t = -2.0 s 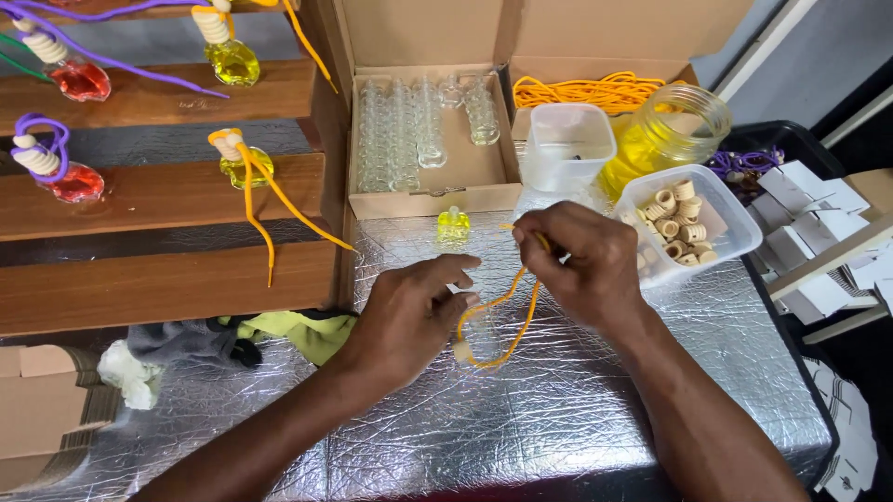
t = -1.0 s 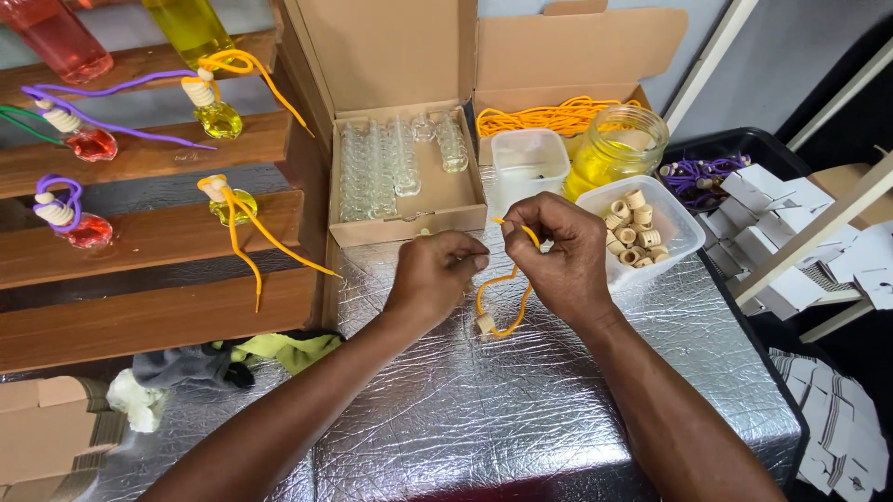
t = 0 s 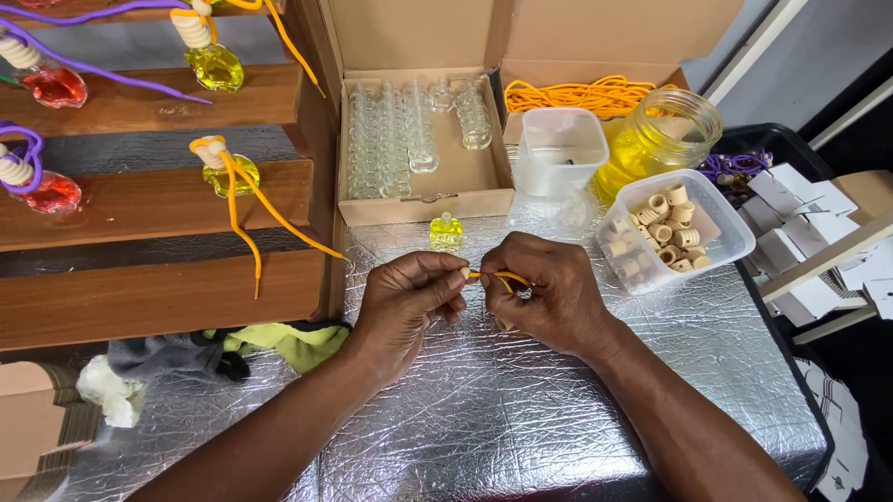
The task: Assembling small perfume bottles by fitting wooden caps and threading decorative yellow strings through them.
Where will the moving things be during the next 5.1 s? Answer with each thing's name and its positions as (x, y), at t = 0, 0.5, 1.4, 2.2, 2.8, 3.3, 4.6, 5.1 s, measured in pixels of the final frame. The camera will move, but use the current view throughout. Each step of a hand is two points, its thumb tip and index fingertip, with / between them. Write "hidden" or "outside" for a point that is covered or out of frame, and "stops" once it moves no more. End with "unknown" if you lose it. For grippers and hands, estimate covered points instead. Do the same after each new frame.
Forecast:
ribbed wooden cap: (504, 323) (503, 322) (504, 324) (497, 303) (492, 283) (495, 278) (480, 286) (473, 273)
yellow-orange string: (504, 279) (497, 298) (494, 323) (454, 234) (436, 225) (440, 271) (449, 290) (436, 287)
small wooden bead: (465, 273) (466, 273) (471, 292) hidden hidden hidden (459, 289) (451, 279)
left hand: (463, 276)/(465, 265) (469, 280)/(465, 267) (455, 279)/(466, 287) (404, 175)/(406, 186) (373, 49)/(374, 69) (468, 265)/(459, 233) (446, 285)/(459, 280) (444, 285)/(452, 278)
right hand: (484, 275)/(478, 275) (482, 270)/(471, 273) (475, 301)/(465, 286) (493, 278)/(489, 270) (492, 278)/(486, 267) (491, 284)/(481, 254) (479, 306)/(476, 268) (467, 293)/(468, 265)

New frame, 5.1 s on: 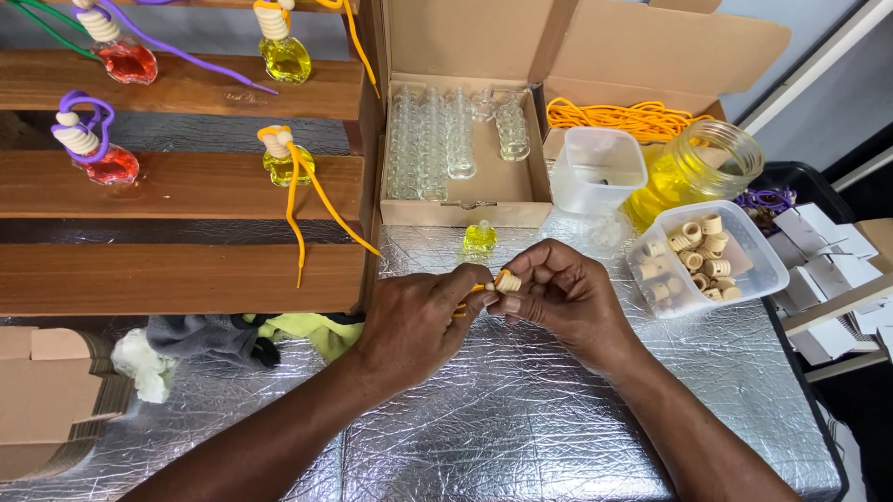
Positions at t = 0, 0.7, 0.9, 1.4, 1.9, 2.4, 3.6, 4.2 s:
small glass bottle of yellow perfume: (479, 238) (479, 238) (479, 238) (479, 238) (479, 238) (479, 238) (464, 225) (495, 297)
ribbed wooden cap: (509, 282) (511, 294) (512, 294) (516, 292) (522, 299) (519, 302) (556, 268) (551, 254)
yellow-orange string: (473, 293) (463, 308) (461, 305) (455, 296) (464, 305) (463, 303) (491, 263) (500, 228)
small wooden bead: (490, 286) (492, 287) (493, 288) (495, 289) (502, 298) (501, 300) hidden hidden
left hand: (483, 291)/(490, 285) (485, 292)/(483, 294) (487, 291)/(488, 297) (477, 277)/(475, 287) (485, 288)/(482, 304) (480, 291)/(481, 306) (468, 237)/(460, 217) (496, 316)/(500, 296)
right hand: (502, 301)/(505, 274) (507, 312)/(500, 293) (502, 315)/(495, 290) (509, 310)/(490, 283) (496, 306)/(490, 294) (496, 304)/(495, 302) (565, 246)/(541, 248) (555, 250)/(542, 240)

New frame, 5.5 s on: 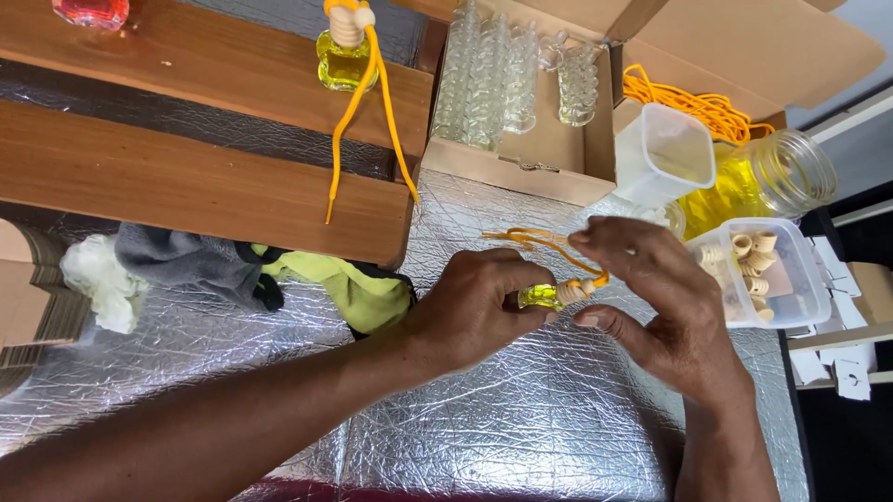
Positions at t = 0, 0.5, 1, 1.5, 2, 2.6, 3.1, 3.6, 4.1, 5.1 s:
small glass bottle of yellow perfume: (539, 296) (540, 284) (543, 291) (542, 294) (540, 297) (538, 293) (535, 287) (532, 292) (546, 233) (527, 206)
ribbed wooden cap: (569, 291) (568, 275) (567, 289) (568, 292) (564, 296) (562, 292) (561, 283) (556, 288) (574, 223) (544, 192)
yellow-orange string: (547, 243) (633, 277) (614, 301) (586, 292) (574, 295) (576, 290) (613, 301) hidden hidden (591, 221)
small wooden bead: (587, 286) (586, 267) (589, 290) hidden hidden hidden (582, 277) hidden hidden (554, 185)
left hand: (554, 316)/(555, 294) (556, 303)/(557, 277) (549, 305)/(551, 287) (547, 308)/(549, 289) (542, 306)/(549, 292) (549, 307)/(548, 290) (547, 300)/(542, 288) (541, 303)/(544, 289) (505, 263)/(514, 216) (492, 255)/(505, 233)
right hand: (578, 320)/(580, 241) (655, 299)/(611, 233) (575, 306)/(578, 279) (570, 303)/(567, 283) (567, 301)/(565, 285) (573, 296)/(566, 278) (563, 304)/(560, 263) (561, 291)/(556, 277) (576, 227)/(566, 212) (603, 193)/(621, 158)

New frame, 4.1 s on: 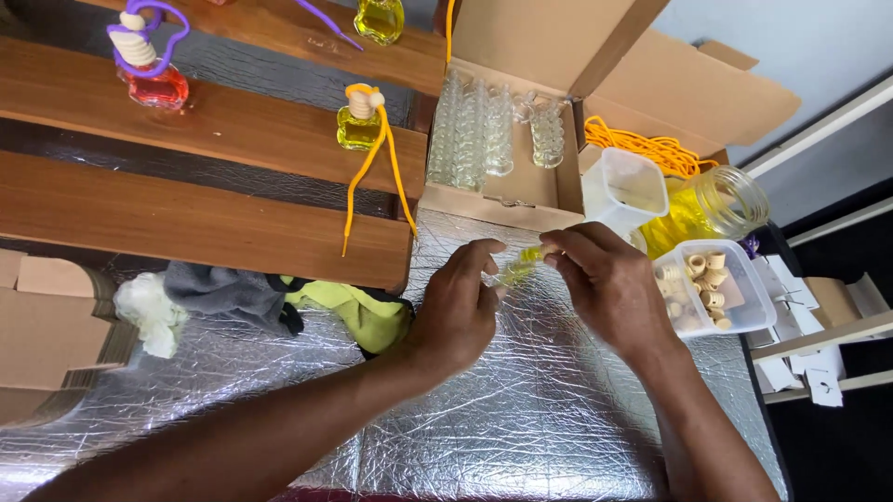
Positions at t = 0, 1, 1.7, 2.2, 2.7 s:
small glass bottle of yellow perfume: (527, 258) (510, 235) stops
ribbed wooden cap: (550, 248) (523, 223) stops
yellow-orange string: hidden (562, 246) (537, 246) (538, 262) (538, 262)
left hand: (493, 285)/(499, 244) (482, 278)/(492, 259) (504, 313)/(537, 312) unknown
right hand: (551, 251)/(541, 238) (570, 222)/(583, 193) (537, 251)/(530, 252) (573, 233)/(565, 227) (598, 229)/(592, 217)

